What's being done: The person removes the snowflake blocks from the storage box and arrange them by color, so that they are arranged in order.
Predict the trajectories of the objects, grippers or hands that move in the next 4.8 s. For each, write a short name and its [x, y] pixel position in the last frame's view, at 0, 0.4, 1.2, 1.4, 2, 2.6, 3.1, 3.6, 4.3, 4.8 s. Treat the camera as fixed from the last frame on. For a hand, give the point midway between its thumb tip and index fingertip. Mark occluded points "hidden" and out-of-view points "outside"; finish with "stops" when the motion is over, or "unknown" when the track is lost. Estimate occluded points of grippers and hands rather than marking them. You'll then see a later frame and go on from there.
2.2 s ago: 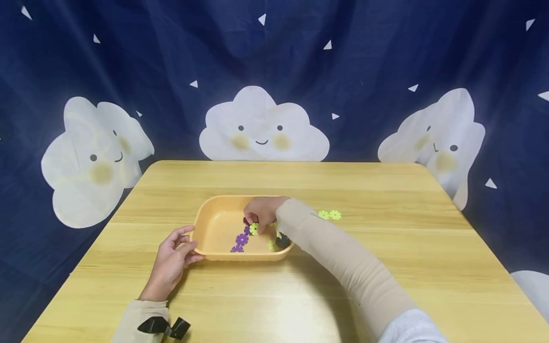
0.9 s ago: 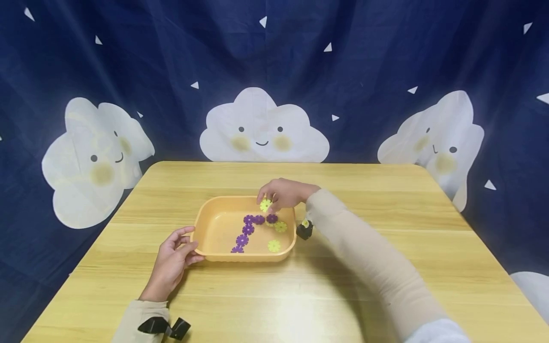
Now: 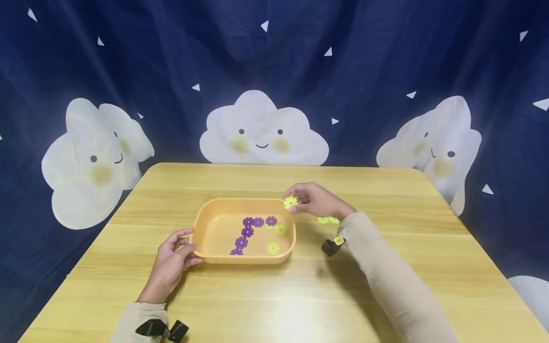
yellow snowflake block: [291, 202] [306, 203] [327, 206] [333, 207] [345, 213] [347, 216] [346, 216] [345, 217] hidden hidden
right hand: [285, 204] [300, 206] [324, 208] [330, 209] [341, 214] [342, 217] [343, 217] [343, 217] [339, 214] [325, 209]

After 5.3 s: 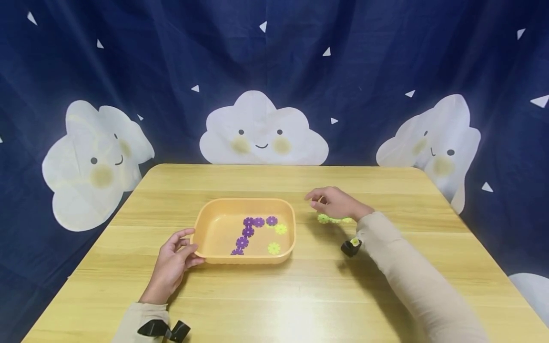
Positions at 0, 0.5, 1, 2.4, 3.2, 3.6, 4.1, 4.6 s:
yellow snowflake block: [280, 229] [280, 229] [280, 229] [268, 230] [259, 230] stops
right hand: [307, 203] [293, 199] [272, 201] [245, 217] [245, 220] [247, 224] [252, 226] [254, 229]

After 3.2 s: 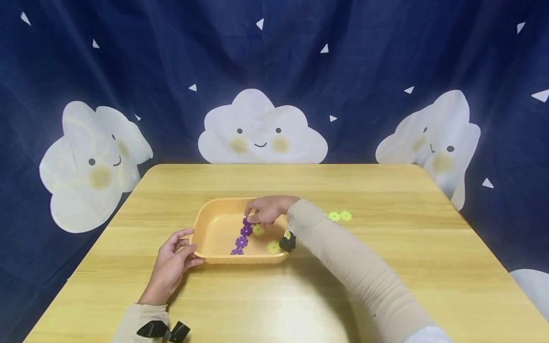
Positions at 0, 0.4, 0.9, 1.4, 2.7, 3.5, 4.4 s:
yellow snowflake block: [258, 230] [256, 231] [256, 230] [255, 230] [257, 230] [252, 217] [285, 198]
right hand: [244, 220] [246, 223] [252, 226] [253, 229] [258, 233] [250, 218] [283, 200]

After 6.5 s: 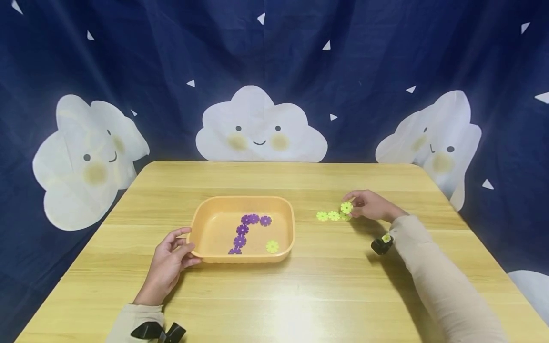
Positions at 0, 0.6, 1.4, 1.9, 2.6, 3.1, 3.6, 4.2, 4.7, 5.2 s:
yellow snowflake block: [347, 208] [356, 211] [356, 215] stops
right hand: [346, 209] [355, 213] [356, 216] [357, 217] [345, 210] [330, 208] [312, 204] [290, 201] [278, 197] [262, 199]

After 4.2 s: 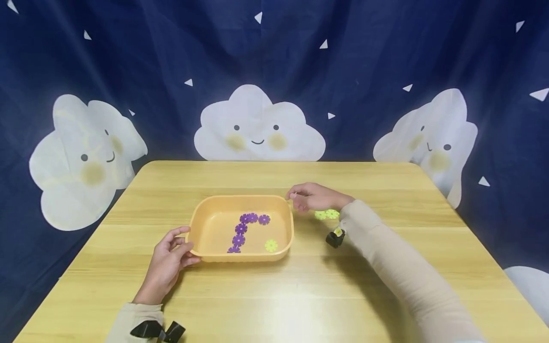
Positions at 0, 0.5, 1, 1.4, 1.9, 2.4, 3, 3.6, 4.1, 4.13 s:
yellow snowflake block: hidden hidden hidden hidden hidden [266, 220] [262, 223] [261, 224] [257, 227] [256, 227]
purple snowflake block: [264, 219] [264, 219] [264, 219] [264, 219] [258, 223] [247, 231] stops
right hand: [288, 199] [276, 196] [260, 198] [252, 202] [244, 206] [241, 208] [250, 214] [253, 220] [257, 226] [257, 227]

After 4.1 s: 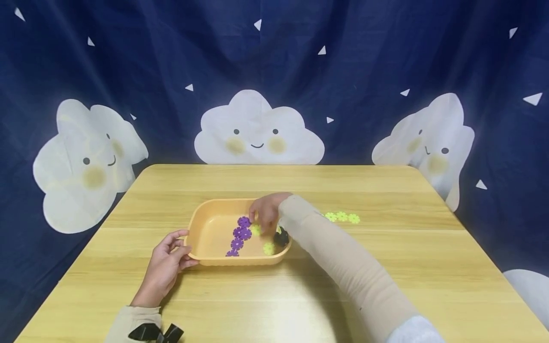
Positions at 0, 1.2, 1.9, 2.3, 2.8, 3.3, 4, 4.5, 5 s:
yellow snowflake block: [256, 230] [251, 225] [256, 212] [269, 206] [280, 199] [293, 199] [311, 201] [323, 204] [337, 206]
right hand: [256, 229] [251, 228] [253, 214] [266, 209] [278, 203] [291, 201] [310, 203] [322, 207] [336, 209]

